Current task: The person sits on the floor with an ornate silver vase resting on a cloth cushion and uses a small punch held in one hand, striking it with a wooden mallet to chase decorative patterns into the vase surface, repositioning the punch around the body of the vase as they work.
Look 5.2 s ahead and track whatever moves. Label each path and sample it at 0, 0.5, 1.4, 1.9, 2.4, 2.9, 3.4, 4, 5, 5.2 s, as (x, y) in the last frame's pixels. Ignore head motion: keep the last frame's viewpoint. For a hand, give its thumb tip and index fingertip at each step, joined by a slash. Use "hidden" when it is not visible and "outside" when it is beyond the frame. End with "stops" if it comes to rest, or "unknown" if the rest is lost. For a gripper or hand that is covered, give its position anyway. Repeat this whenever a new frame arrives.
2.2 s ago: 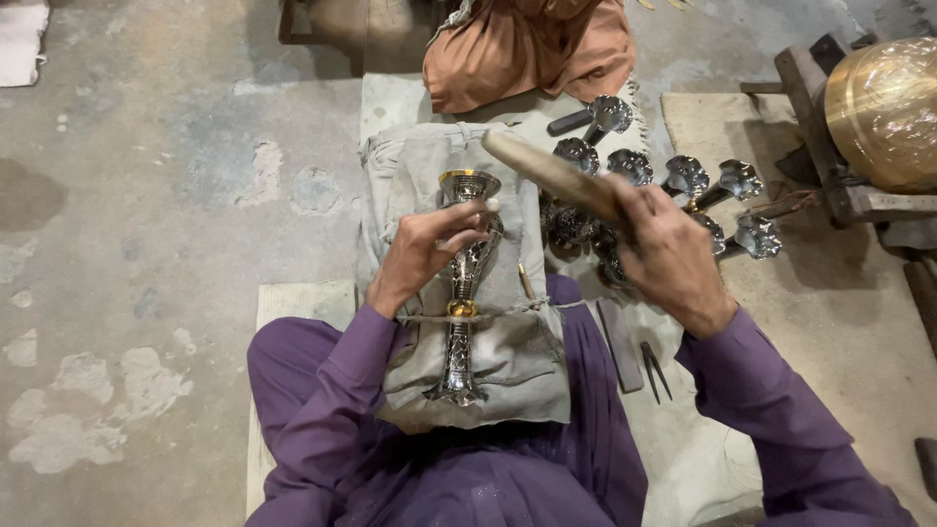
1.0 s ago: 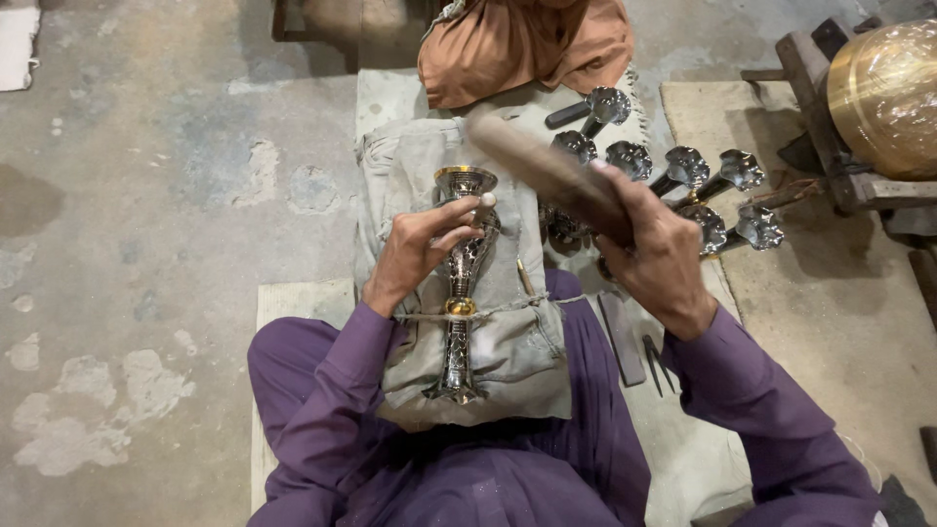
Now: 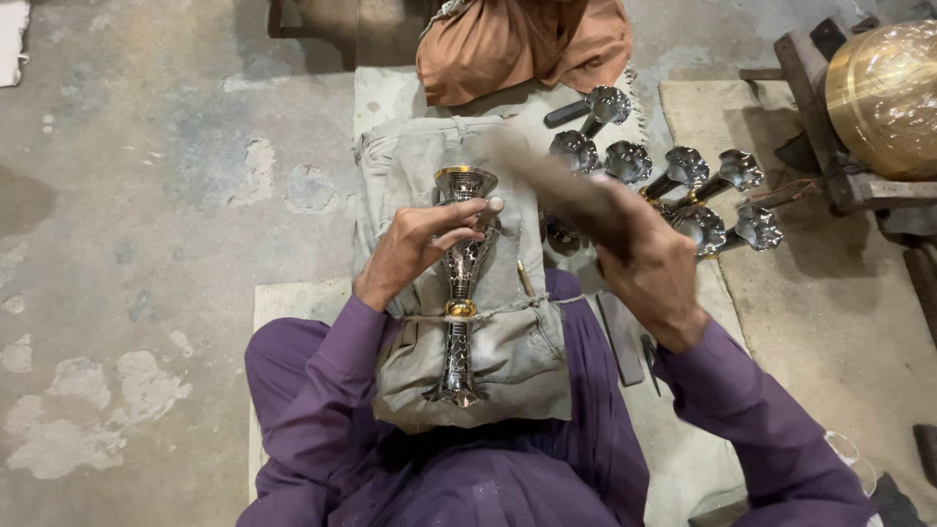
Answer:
flat wooden mallet stick: (571, 195) (557, 201) (564, 183) (602, 157) (608, 200) (564, 218) (561, 207) (599, 176) (605, 191) (602, 197)
small metal punch: (489, 211) (491, 211) (495, 202) (504, 208) (509, 215) (492, 205) (483, 207) (492, 203) (497, 209) (499, 210)
left hand: (473, 238)/(481, 200) (475, 236)/(486, 200) (484, 230)/(499, 183) (485, 233)/(509, 190) (486, 239)/(511, 195) (478, 230)/(487, 187) (474, 230)/(482, 190) (475, 232)/(485, 192) (479, 236)/(493, 197) (481, 235)/(496, 198)
right hand: (598, 230)/(605, 177) (604, 232)/(597, 189) (602, 236)/(601, 183) (596, 228)/(609, 189) (608, 242)/(617, 212) (588, 265)/(592, 213) (614, 238)/(595, 188) (598, 228)/(615, 183) (592, 239)/(604, 210) (601, 233)/(610, 209)

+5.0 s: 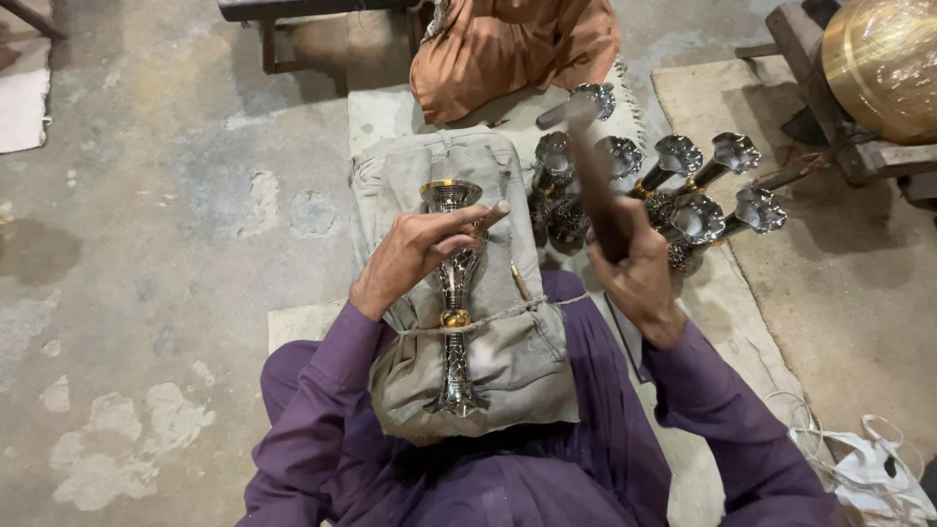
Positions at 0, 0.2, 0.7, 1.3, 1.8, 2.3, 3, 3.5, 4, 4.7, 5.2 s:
flat wooden mallet stick: (597, 187) (596, 194) (609, 186) (565, 213) (585, 178) (564, 196) (568, 209) (570, 198) (572, 199) (571, 206) (588, 214)
left hand: (475, 245)/(485, 205) (477, 244)/(487, 206) (478, 243)/(493, 204) (481, 241)/(496, 199) (481, 236)/(501, 193) (482, 240)/(495, 197) (473, 232)/(479, 192) (476, 232)/(480, 193) (476, 232)/(483, 196) (476, 235)/(485, 195) (481, 234)/(492, 193)
right hand: (589, 237)/(598, 206) (599, 230)/(605, 206) (604, 231)/(609, 210) (620, 255)/(605, 219) (609, 240)/(619, 185) (605, 231)/(604, 190) (601, 246)/(597, 206) (615, 227)/(600, 181) (611, 233)/(607, 190) (613, 238)/(604, 199) (613, 246)/(605, 202)

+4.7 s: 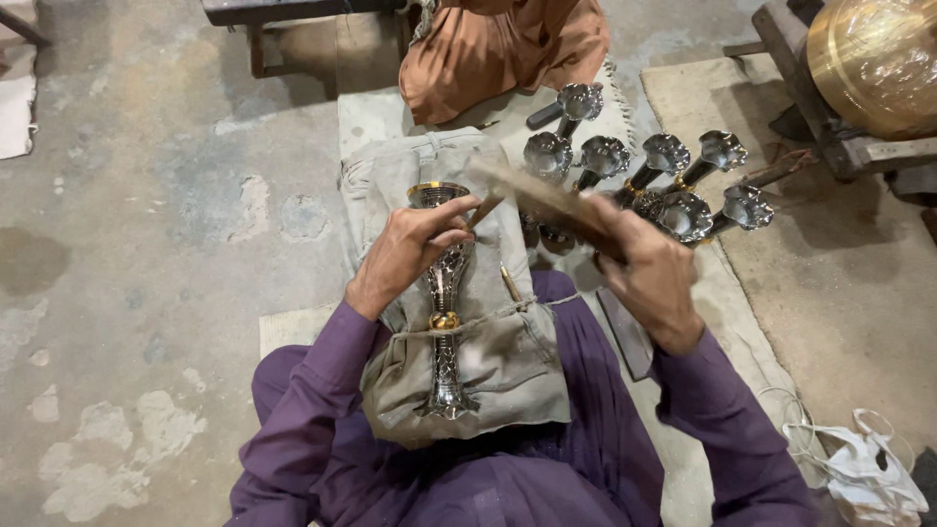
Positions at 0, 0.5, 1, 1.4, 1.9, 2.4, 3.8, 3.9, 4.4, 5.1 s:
flat wooden mallet stick: (561, 206) (578, 214) (568, 215) (565, 219) (577, 195) (566, 245) (576, 195) (609, 173) (616, 183) (616, 194)
right hand: (604, 238)/(593, 199) (604, 245)/(594, 202) (603, 244)/(598, 208) (606, 254)/(592, 212) (612, 222)/(610, 185) (605, 260)/(573, 219) (611, 218)/(613, 177) (618, 226)/(632, 169) (619, 232)/(634, 178) (622, 235)/(632, 185)

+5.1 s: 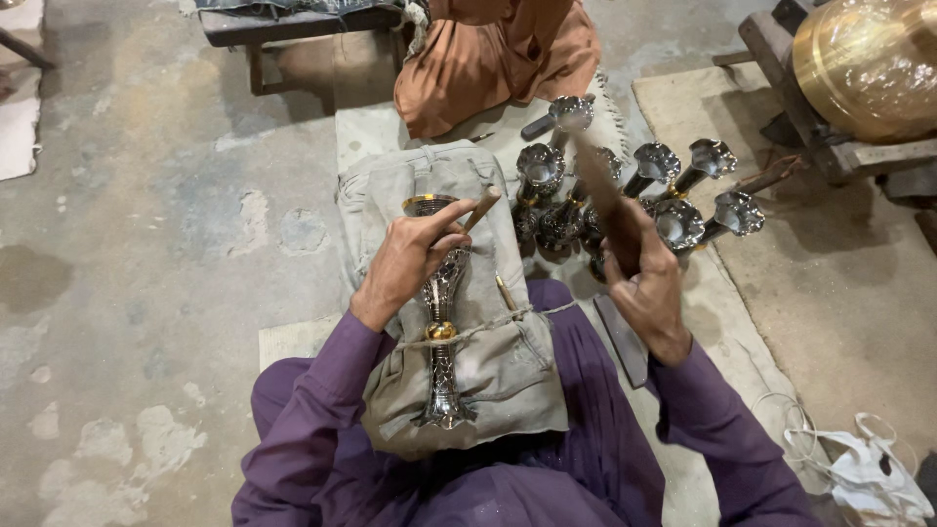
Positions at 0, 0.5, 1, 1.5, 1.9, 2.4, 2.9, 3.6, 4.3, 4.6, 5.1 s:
flat wooden mallet stick: (609, 202) (572, 215) (603, 294) (602, 268) (572, 276) (606, 302) (567, 274) (607, 270) (625, 276) (597, 280) (568, 283)
small metal punch: (479, 211) (472, 205) (403, 225) (490, 267) (496, 280) (496, 285) (493, 268) (496, 268) (500, 270) (502, 272) (506, 276)
left hand: (465, 237)/(473, 197) (462, 236)/(464, 196) (415, 255)/(390, 200) (469, 285)/(496, 253) (466, 287)/(497, 266) (463, 289)/(495, 274) (470, 284)/(492, 254) (469, 286)/(491, 257) (473, 285)/(497, 259) stops
right hand: (616, 243)/(625, 194) (623, 241)/(605, 204) (523, 349)/(534, 333) (558, 323)/(574, 319) (562, 318)/(583, 308) (571, 314)/(582, 308) (571, 313)/(590, 289) (583, 312)/(589, 293) (589, 313)/(601, 293) (582, 322)/(597, 297) (590, 325)/(591, 294)

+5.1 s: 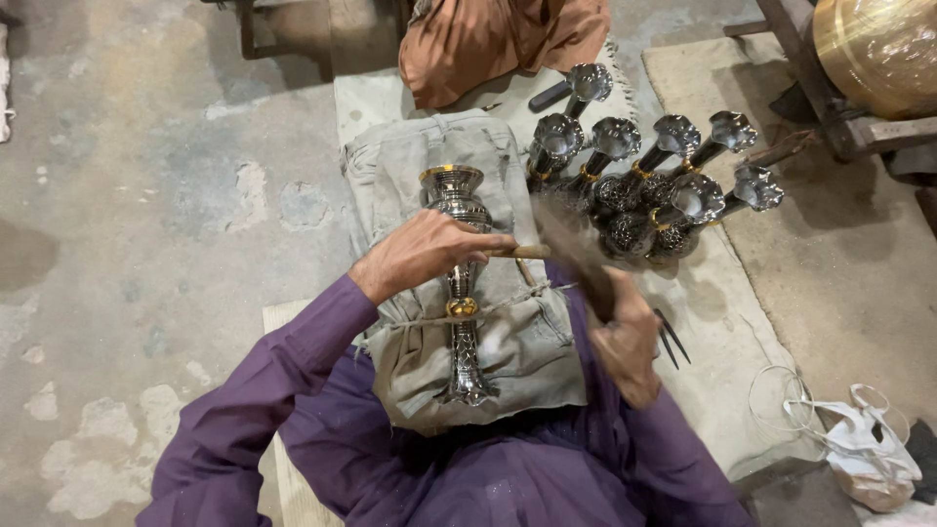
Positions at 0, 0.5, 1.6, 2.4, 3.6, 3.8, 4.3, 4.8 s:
flat wooden mallet stick: (578, 259) (567, 261) (429, 427) (648, 290) (554, 237) (553, 223) (568, 221) (560, 224)
small metal punch: (518, 252) (513, 254) (404, 205) (495, 235) (487, 225) stops
left hand: (483, 261)/(512, 240) (472, 255)/(514, 241) (410, 241)/(401, 196) (472, 261)/(497, 222) (469, 253)/(484, 213) stops
right hand: (600, 301)/(602, 270) (593, 288)/(601, 273) (502, 401)/(478, 371) (540, 318)/(558, 307) (589, 279)/(588, 239) (595, 258)/(590, 221) (603, 252)/(601, 223) (601, 254)/(601, 229)

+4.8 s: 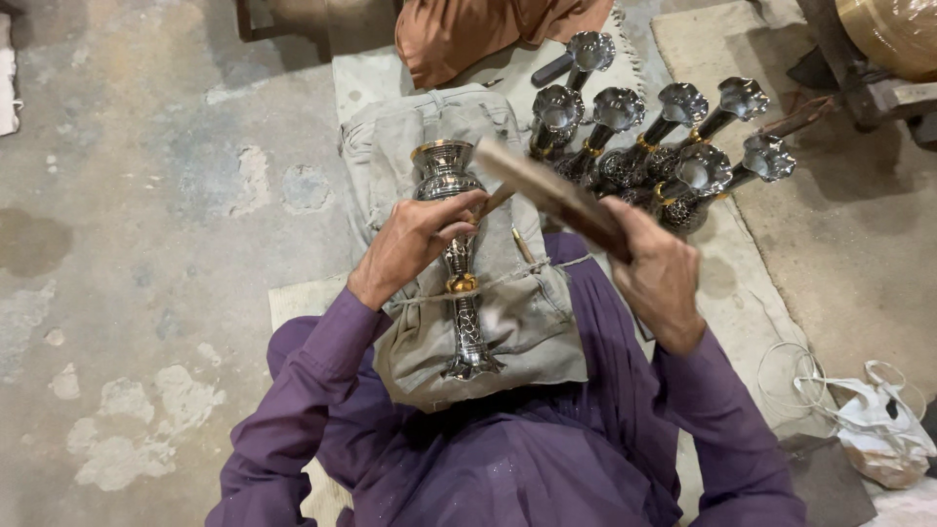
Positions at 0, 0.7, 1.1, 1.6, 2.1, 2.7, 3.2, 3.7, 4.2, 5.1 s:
flat wooden mallet stick: (562, 201) (592, 191) (589, 186) (595, 199) (598, 246) (560, 193) (551, 199) (528, 201) (567, 153) (563, 180)
small metal punch: (493, 201) (495, 207) (497, 209) (494, 214) (485, 201) (492, 201) (487, 205) (467, 197) (473, 192) (478, 192)
left hand: (476, 231)/(485, 191) (477, 234)/(490, 196) (474, 234)/(489, 199) (472, 234)/(487, 203) (466, 233)/(476, 192) (475, 231)/(487, 189) (471, 231)/(487, 191) (459, 226)/(458, 185) (461, 225)/(464, 181) (466, 223)/(472, 183)
right hand: (605, 231)/(604, 205) (589, 227)/(597, 206) (595, 226)/(609, 203) (601, 245)/(602, 224) (520, 309)/(522, 284) (589, 230)/(600, 216) (573, 252)/(588, 236) (578, 239)/(559, 189) (611, 212)/(609, 145) (611, 214)/(609, 181)

